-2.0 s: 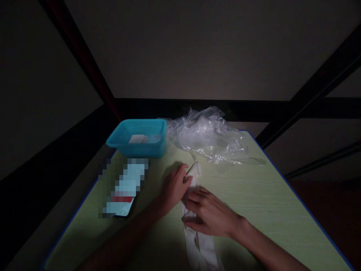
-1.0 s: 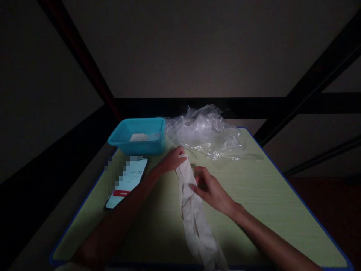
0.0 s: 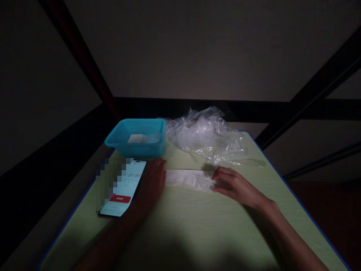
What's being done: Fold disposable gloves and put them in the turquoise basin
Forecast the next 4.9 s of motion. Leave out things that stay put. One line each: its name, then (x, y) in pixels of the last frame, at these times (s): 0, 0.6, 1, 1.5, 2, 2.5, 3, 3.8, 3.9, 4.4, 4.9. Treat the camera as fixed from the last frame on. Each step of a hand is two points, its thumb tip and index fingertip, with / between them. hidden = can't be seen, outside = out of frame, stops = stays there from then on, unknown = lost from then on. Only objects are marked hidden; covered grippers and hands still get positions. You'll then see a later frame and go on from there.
white disposable glove: (193, 179) (196, 179) (196, 180) (197, 180) (196, 180) (197, 181) (198, 182) (191, 181) (191, 181) (191, 181) (184, 178)
left hand: (164, 171)/(167, 163) (181, 183)/(181, 168) (181, 184)/(182, 168) (182, 185)/(184, 169) (182, 185)/(184, 170) (181, 186)/(186, 172) (181, 186)/(186, 172) (183, 189)/(185, 171) (176, 183)/(177, 166) (162, 176)/(160, 176) (152, 160)/(149, 152)
right hand: (213, 187)/(211, 183) (222, 188)/(215, 192) (216, 189)/(210, 192) (216, 174)/(211, 178) (217, 183)/(212, 187) (227, 187)/(222, 183) (238, 189)/(229, 195) (192, 204)/(190, 175) unknown

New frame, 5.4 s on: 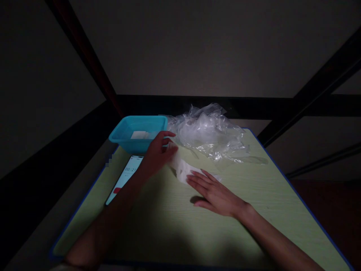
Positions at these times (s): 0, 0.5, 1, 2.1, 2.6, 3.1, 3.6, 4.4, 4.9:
white disposable glove: (185, 172) (197, 178) (201, 179) (202, 177) (224, 169) (203, 188) (206, 175) (200, 188) (195, 214)
left hand: (178, 148)/(174, 138) (210, 161)/(212, 152) (218, 166)/(216, 160) (189, 173)/(186, 172) (198, 199)/(205, 183) (187, 203)/(190, 181) (200, 225)/(205, 193) (180, 161)/(198, 175) (186, 177)/(188, 163)
right hand: (192, 207)/(185, 183) (214, 167)/(209, 170) (212, 171)/(217, 163) (216, 174)/(218, 169) (256, 130)/(260, 97) (216, 153)/(216, 146) (217, 143)/(219, 139) (200, 229)/(189, 236) outside

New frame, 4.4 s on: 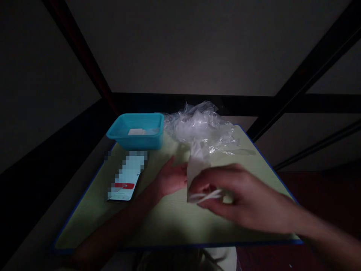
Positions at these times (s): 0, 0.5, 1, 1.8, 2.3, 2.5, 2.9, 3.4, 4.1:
white disposable glove: (198, 167) (193, 199) (192, 205) (191, 207) (191, 210) (189, 206) (192, 194) (196, 175) (195, 176)
left hand: (178, 154)/(195, 166) (183, 168)/(185, 156) (196, 183)/(205, 171) (195, 188)/(202, 184) (192, 200)/(200, 181) (184, 191)/(195, 182) (176, 206)/(194, 197) (188, 193)/(190, 175) (184, 186)/(189, 172)
right hand: (199, 199)/(191, 203) (191, 262)/(180, 265) (185, 265)/(175, 267) (177, 267)/outside outside (178, 269)/(176, 269) (189, 233)/(181, 235) (198, 155)/(193, 152) (195, 156)/(194, 153)

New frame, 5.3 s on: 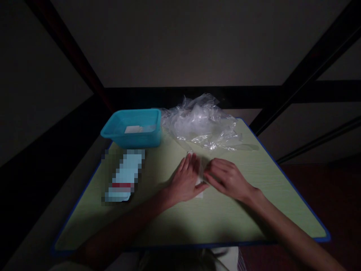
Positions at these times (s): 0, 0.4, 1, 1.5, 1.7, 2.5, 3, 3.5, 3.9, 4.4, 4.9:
white disposable glove: (199, 175) (192, 171) (192, 171) (197, 178) (194, 175) (180, 170) (183, 166) (184, 171) (182, 171) (183, 171) (186, 177)
left hand: (206, 184)/(199, 160) (186, 160)/(190, 150) (186, 149)/(193, 145) (179, 157)/(198, 179) (187, 170)/(200, 170) (167, 160)/(173, 150) (171, 158)/(180, 156) (172, 159)/(177, 162) (175, 176)/(178, 156) (167, 170)/(180, 159) (184, 171)/(189, 157)
right hand: (205, 174)/(206, 178) (191, 199)/(192, 199) (194, 191)/(191, 192) (198, 157)/(200, 157) (196, 156)/(197, 155) (187, 175)/(188, 172) (181, 190)/(180, 193) (188, 192)/(191, 192) (189, 184)/(187, 187) (186, 184)/(185, 187) (192, 183)/(194, 180)

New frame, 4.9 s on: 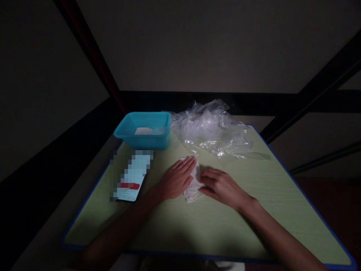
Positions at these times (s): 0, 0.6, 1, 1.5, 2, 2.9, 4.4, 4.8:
left hand: (191, 176)/(197, 162) (192, 177)/(199, 166) (195, 185)/(199, 171) (191, 176)/(193, 157) (187, 162)/(186, 156) (191, 163)/(192, 157) (189, 163)/(190, 159) (190, 163)/(192, 160)
right hand: (199, 189)/(201, 186) (200, 188)/(198, 190) (205, 179)/(203, 183) (204, 177)/(200, 178) (199, 186)/(189, 189) (203, 171)/(202, 171) (193, 184)/(186, 183) (194, 187)/(179, 187)

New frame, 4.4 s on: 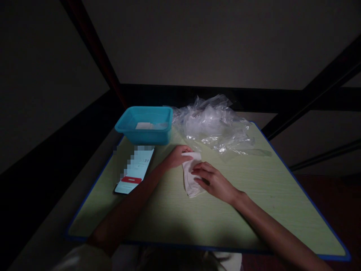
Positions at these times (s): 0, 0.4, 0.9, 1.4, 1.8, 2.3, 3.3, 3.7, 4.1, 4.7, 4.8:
white disposable glove: (192, 175) (192, 173) (194, 175) (195, 180) (198, 182) (198, 183) (195, 184) stops
left hand: (191, 158)/(192, 155) (192, 159)/(194, 156) (192, 165)/(195, 164) (194, 169)/(197, 172) (192, 181)/(199, 186) (196, 189)/(202, 189) (188, 194)/(195, 191) (193, 196)/(195, 195) (194, 192)/(196, 186) stops
right hand: (195, 179)/(188, 178) (196, 181)/(181, 182) (196, 182)/(183, 183) (203, 207)/(192, 201) (203, 206)/(193, 201) (203, 207)/(193, 202) (208, 193)/(199, 189) (206, 195)/(199, 191) (200, 191)/(192, 176) stops

